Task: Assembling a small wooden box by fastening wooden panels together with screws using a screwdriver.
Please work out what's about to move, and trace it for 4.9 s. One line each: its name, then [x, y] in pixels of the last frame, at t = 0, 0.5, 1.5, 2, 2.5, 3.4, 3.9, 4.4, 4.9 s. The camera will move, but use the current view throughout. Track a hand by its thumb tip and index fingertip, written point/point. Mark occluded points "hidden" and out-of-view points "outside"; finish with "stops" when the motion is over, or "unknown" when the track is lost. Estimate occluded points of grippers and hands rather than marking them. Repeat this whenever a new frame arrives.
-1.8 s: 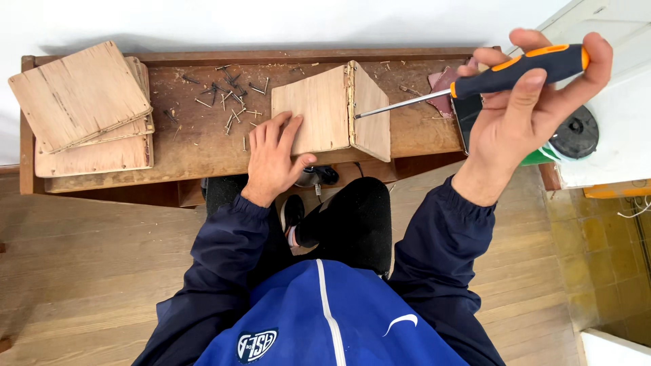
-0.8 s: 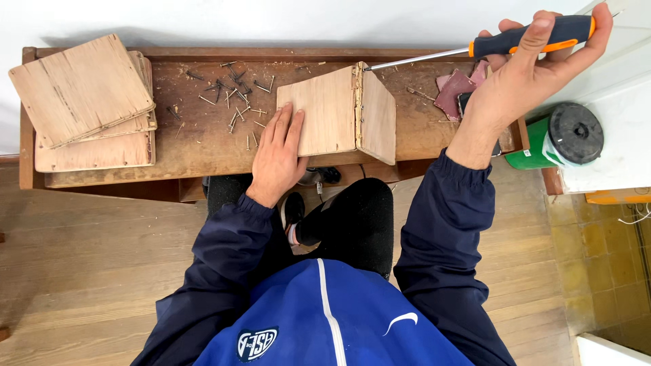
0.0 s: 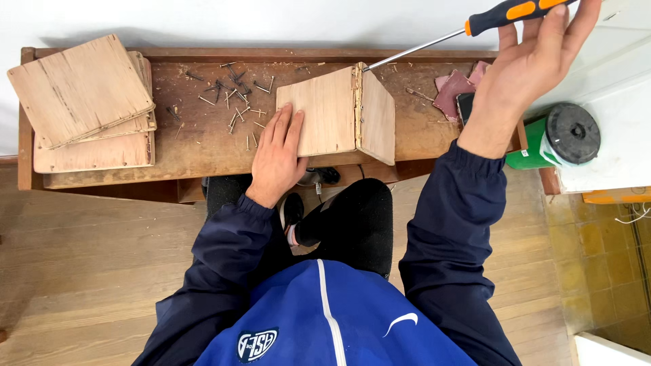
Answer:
black and orange screwdriver: [482, 23] [483, 31] [524, 67] [409, 186] [387, 222] stops
left hand: [300, 152]/[300, 112] [304, 155]/[300, 112] [327, 160]/[302, 114] [350, 71]/[345, 72] [359, 53]/[351, 70] [365, 59]/[353, 56] [352, 45]/[352, 62] [361, 56]/[362, 59] [365, 63]/[362, 61]
right hand: [559, 16]/outside [565, 17]/outside [585, 57]/[642, 54] [399, 180]/[406, 174] [357, 199]/[365, 193] stops

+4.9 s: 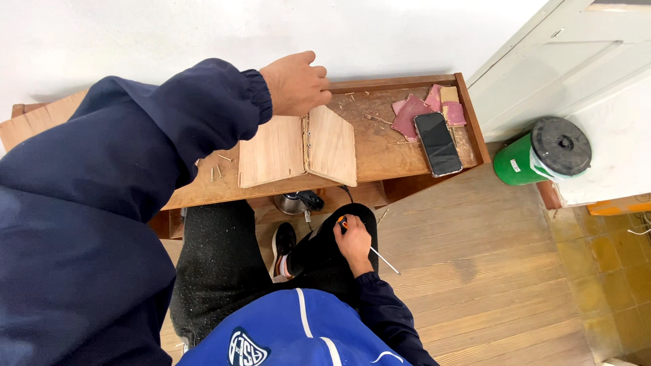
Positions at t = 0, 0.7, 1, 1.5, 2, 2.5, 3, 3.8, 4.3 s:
black and orange screwdriver: [369, 247] [369, 246] [370, 247] [372, 249] [423, 205] [433, 133] [407, 117] [397, 104] [395, 103]
left hand: [314, 99]/[313, 98] [316, 90]/[304, 101] [321, 86]/[307, 96] [262, 62]/[243, 69] [202, 126]/[190, 124] [273, 182]/[258, 142] [258, 180]/[257, 143] stops
right hand: [337, 225]/[345, 217] [338, 225]/[345, 217] [338, 225]/[346, 217] [342, 224]/[351, 218] [411, 200]/[434, 189] [490, 114]/[524, 116] [461, 93]/[490, 94] [458, 85]/[486, 57] [473, 91]/[489, 59]

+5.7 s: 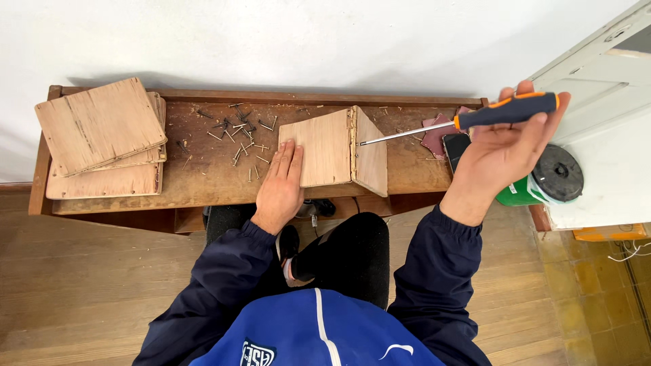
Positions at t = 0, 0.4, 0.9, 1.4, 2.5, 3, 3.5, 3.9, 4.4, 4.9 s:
black and orange screwdriver: [465, 121] [467, 124] [469, 124] [470, 126] [470, 144] [464, 134] [461, 119] [462, 137] [462, 136] [465, 145]
metal screw: [361, 143] [362, 144] [364, 144] [364, 141] hidden [361, 155] stops
left hand: [294, 183]/[299, 147] [295, 182]/[298, 147] [305, 183]/[316, 153] [358, 142]/[365, 140] [273, 143]/[270, 136] [320, 192]/[303, 151] [298, 186]/[302, 150] [295, 186]/[300, 150] stops
right hand: [543, 118]/[565, 97] [551, 124]/[564, 99] [528, 112]/[562, 96] [537, 125]/[558, 99] [543, 133]/[562, 129] [532, 115]/[553, 113] [526, 87]/[545, 88] [530, 137]/[573, 114] [541, 135]/[564, 110] [561, 150]/[557, 116]

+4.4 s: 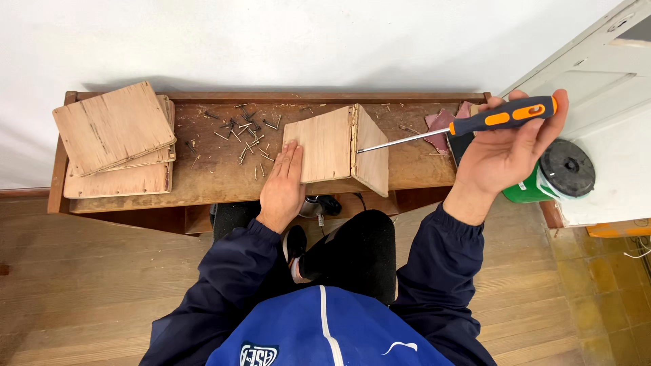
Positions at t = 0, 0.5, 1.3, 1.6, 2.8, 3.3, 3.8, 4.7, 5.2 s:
black and orange screwdriver: [462, 126] [463, 134] [463, 141] [465, 142] [467, 140] [468, 141] [468, 134] [470, 141] [469, 139]
right hand: [540, 121]/[562, 96] [558, 134]/[555, 102] [550, 139]/[561, 113] [552, 150]/[570, 115] [546, 134]/[574, 122] [563, 149]/[570, 117] [542, 132]/[565, 113] [548, 138]/[565, 118] [542, 139]/[567, 119]

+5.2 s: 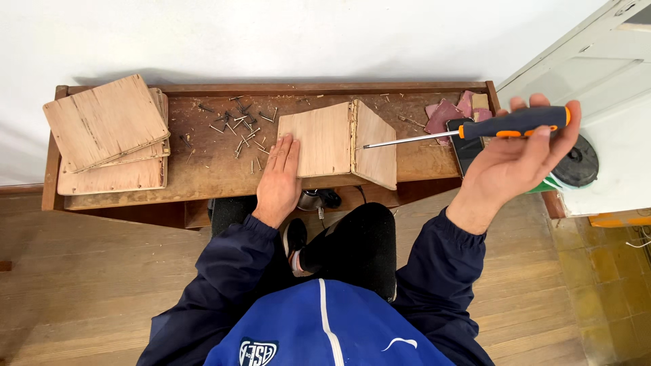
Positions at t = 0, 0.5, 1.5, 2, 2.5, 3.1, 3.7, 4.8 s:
black and orange screwdriver: [471, 130] [470, 134] [473, 131] [470, 153] [383, 149] [380, 150] [398, 147] [402, 155]
plywood panel: [315, 140] [315, 141] [315, 140] [316, 139] [316, 139] [315, 139] [319, 146] [109, 119]
metal screw: [362, 147] [363, 147] [363, 146] [362, 145] [361, 145] [360, 144] [377, 142] [378, 150]
left hand: [294, 176]/[296, 142] [291, 177]/[297, 141] [293, 177]/[296, 141] [297, 174]/[297, 141] [298, 174]/[298, 142] [298, 174]/[298, 141] [301, 173]/[302, 143] [168, 151]/[147, 132]
right hand: [546, 129]/[573, 108] [559, 139]/[573, 112] [552, 134]/[576, 109] [440, 140]/[458, 124] [364, 143]/[373, 149] [363, 147]/[363, 142] [383, 146]/[379, 141] [384, 152]/[384, 147]

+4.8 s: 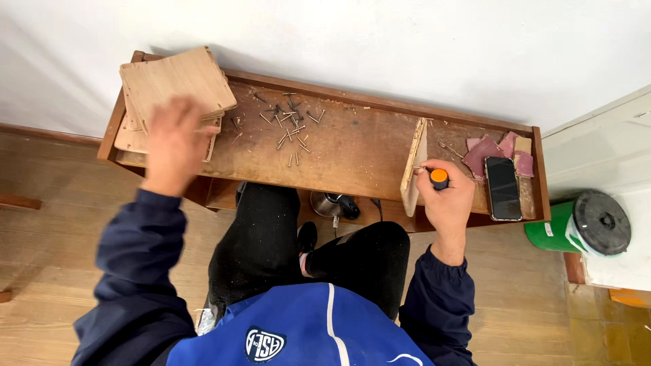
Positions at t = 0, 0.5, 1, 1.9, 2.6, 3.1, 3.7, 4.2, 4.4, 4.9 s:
black and orange screwdriver: [438, 179] [411, 186] [436, 179] [391, 153] [384, 169] stops
plywood panel: [414, 166] [393, 168] [380, 180] [357, 226] [179, 102] [176, 88] [182, 80] [176, 82] [173, 81] [168, 79]
metal screw: [418, 168] [396, 165] hidden hidden hidden hidden hidden hidden hidden hidden
left hand: [220, 128]/[206, 107] [370, 188]/[364, 178] [367, 175]/[358, 169] [340, 209]/[337, 207] [133, 93]/[150, 90] [149, 58]/[148, 53] [162, 44]/[173, 38] [244, 106]/[229, 66] [236, 115]/[226, 82] [237, 114]/[225, 104]
right hand: [422, 172]/[423, 167] [398, 170]/[397, 166] [402, 159]/[401, 156] [334, 136]/[335, 133] [333, 171]/[333, 160] [471, 170]/[503, 161] [483, 177]/[525, 164] [450, 172]/[473, 161] [419, 174]/[437, 161] [376, 175]/[389, 151]

